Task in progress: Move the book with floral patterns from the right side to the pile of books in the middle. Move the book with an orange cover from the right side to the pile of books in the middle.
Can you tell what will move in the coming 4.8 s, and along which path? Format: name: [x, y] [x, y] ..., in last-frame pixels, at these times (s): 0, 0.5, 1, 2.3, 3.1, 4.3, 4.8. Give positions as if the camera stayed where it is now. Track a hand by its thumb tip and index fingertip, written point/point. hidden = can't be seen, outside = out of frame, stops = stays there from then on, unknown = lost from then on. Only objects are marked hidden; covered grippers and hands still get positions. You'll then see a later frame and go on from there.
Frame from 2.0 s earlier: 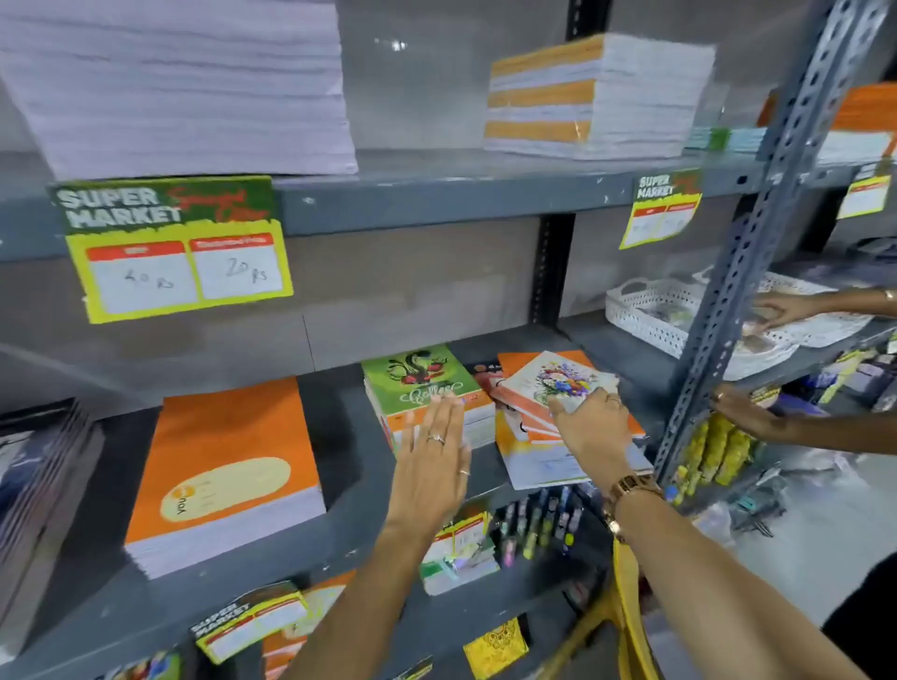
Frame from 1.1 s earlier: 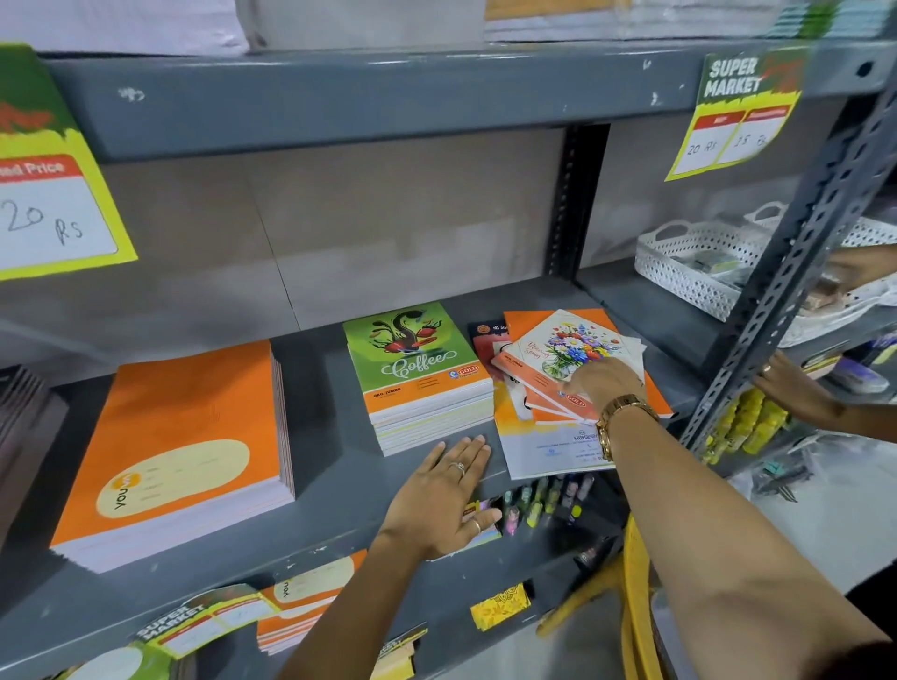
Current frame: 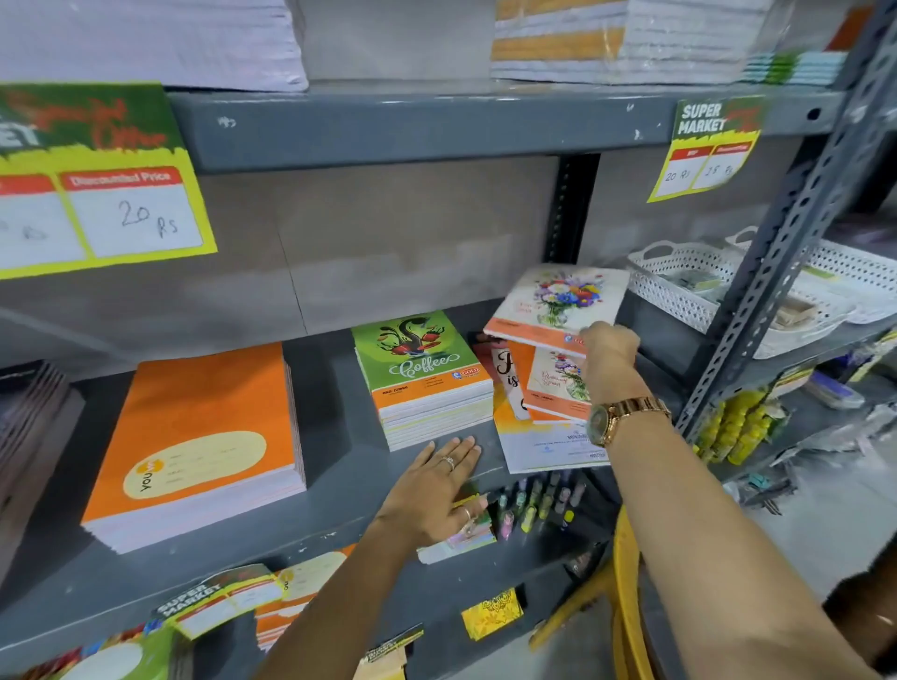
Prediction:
floral cover notebook: [558, 381] [558, 381] [584, 373] [473, 293] [415, 345] stops
orange cover notebook: [523, 365] [523, 365] [523, 365] [523, 365] [584, 366] [595, 339] [485, 305]
left hand: [483, 494]/[481, 438] [429, 498]/[429, 442] [461, 483]/[458, 436] [444, 494]/[436, 440] [437, 488]/[429, 442] [540, 383]/[546, 381] [426, 355]/[423, 340]

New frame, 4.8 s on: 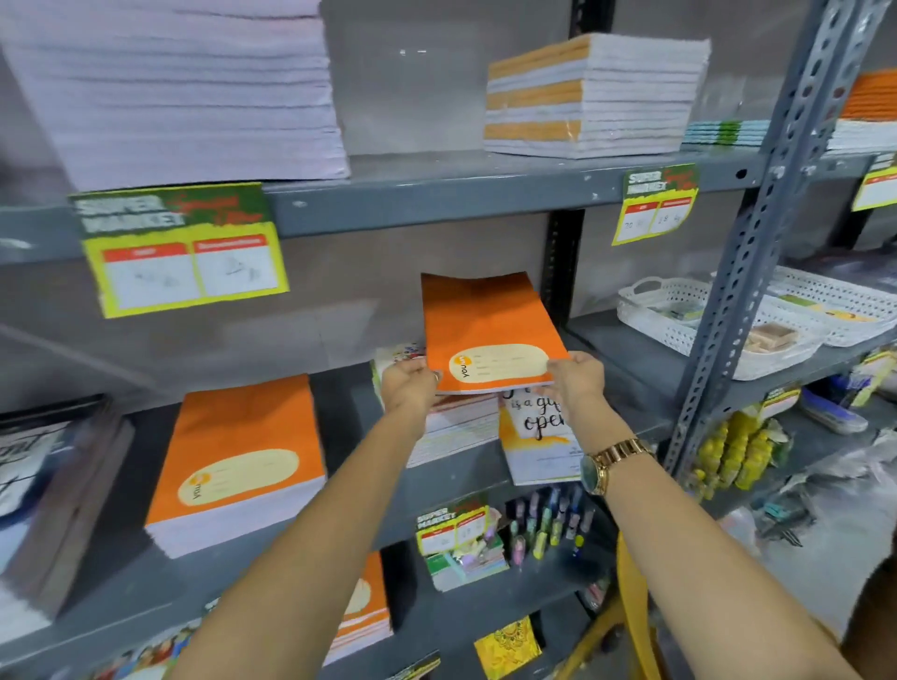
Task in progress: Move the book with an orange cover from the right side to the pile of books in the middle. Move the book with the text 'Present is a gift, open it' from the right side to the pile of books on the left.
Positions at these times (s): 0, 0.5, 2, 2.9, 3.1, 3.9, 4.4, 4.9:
orange cover notebook: [486, 331] [270, 383] [238, 442] stops
'Present is a gift, open it' book: [540, 429] [540, 429] [540, 429] [581, 391] [567, 368] [165, 409] outside outside
left hand: [438, 378]/[435, 365] [192, 452]/[195, 438] [471, 434]/[473, 462] [532, 436]/[531, 436] [511, 418]/[519, 414] [58, 497]/[71, 484] outside outside
right hand: [552, 369]/[550, 363] [339, 415]/[319, 410] [594, 425]/[597, 426] [653, 415]/[658, 422] [645, 400]/[646, 403] [274, 433]/[289, 425] [50, 488]/[76, 480] outside/[29, 480]

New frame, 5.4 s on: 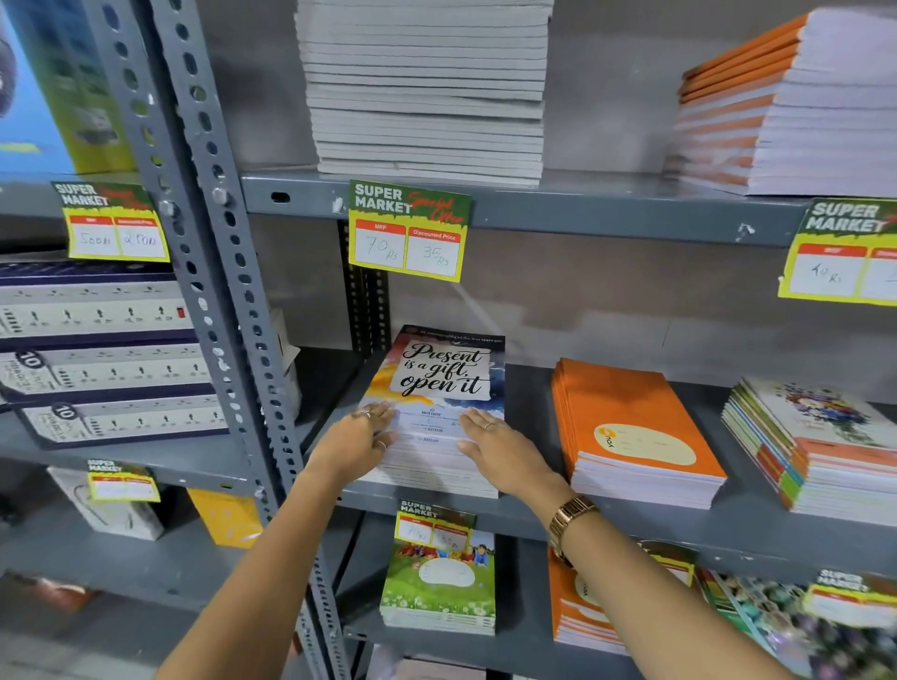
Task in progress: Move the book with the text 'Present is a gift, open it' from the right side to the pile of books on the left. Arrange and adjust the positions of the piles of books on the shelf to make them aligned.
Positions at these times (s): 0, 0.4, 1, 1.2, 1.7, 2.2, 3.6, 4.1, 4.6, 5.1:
left hand: [391, 431]/[393, 403] [382, 433]/[391, 407] [380, 431]/[390, 405] [381, 431]/[390, 407] [376, 433]/[389, 405] [487, 436]/[477, 405] [580, 462]/[596, 424] [587, 464]/[593, 428] [699, 456]/[680, 423] [810, 461]/[787, 419]
right hand: [459, 438]/[462, 406] [462, 440]/[460, 407] [462, 438]/[461, 408] [466, 441]/[461, 408] [472, 445]/[470, 410] [597, 449]/[602, 414] [690, 476]/[676, 434] [691, 478]/[677, 434] [839, 466]/[844, 432] outside

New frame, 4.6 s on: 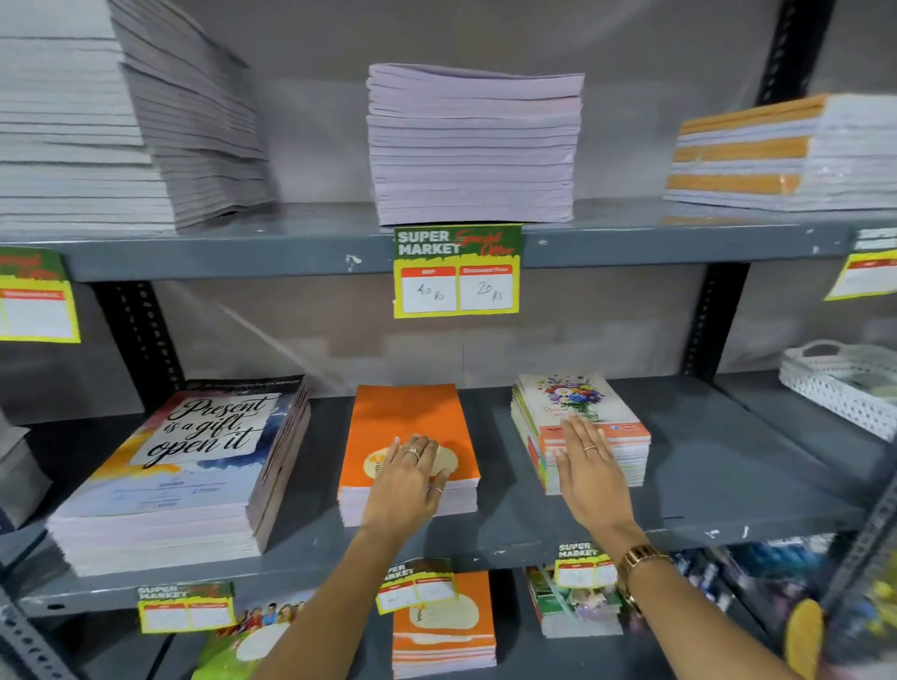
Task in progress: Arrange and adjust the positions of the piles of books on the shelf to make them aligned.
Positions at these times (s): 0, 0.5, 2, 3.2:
left hand: [444, 464]/[436, 434] [542, 447]/[529, 412] [551, 449]/[542, 422] [548, 460]/[538, 420]
right hand: [560, 447]/[565, 416] [623, 438]/[637, 414] [623, 443]/[631, 411] [629, 446]/[636, 414]

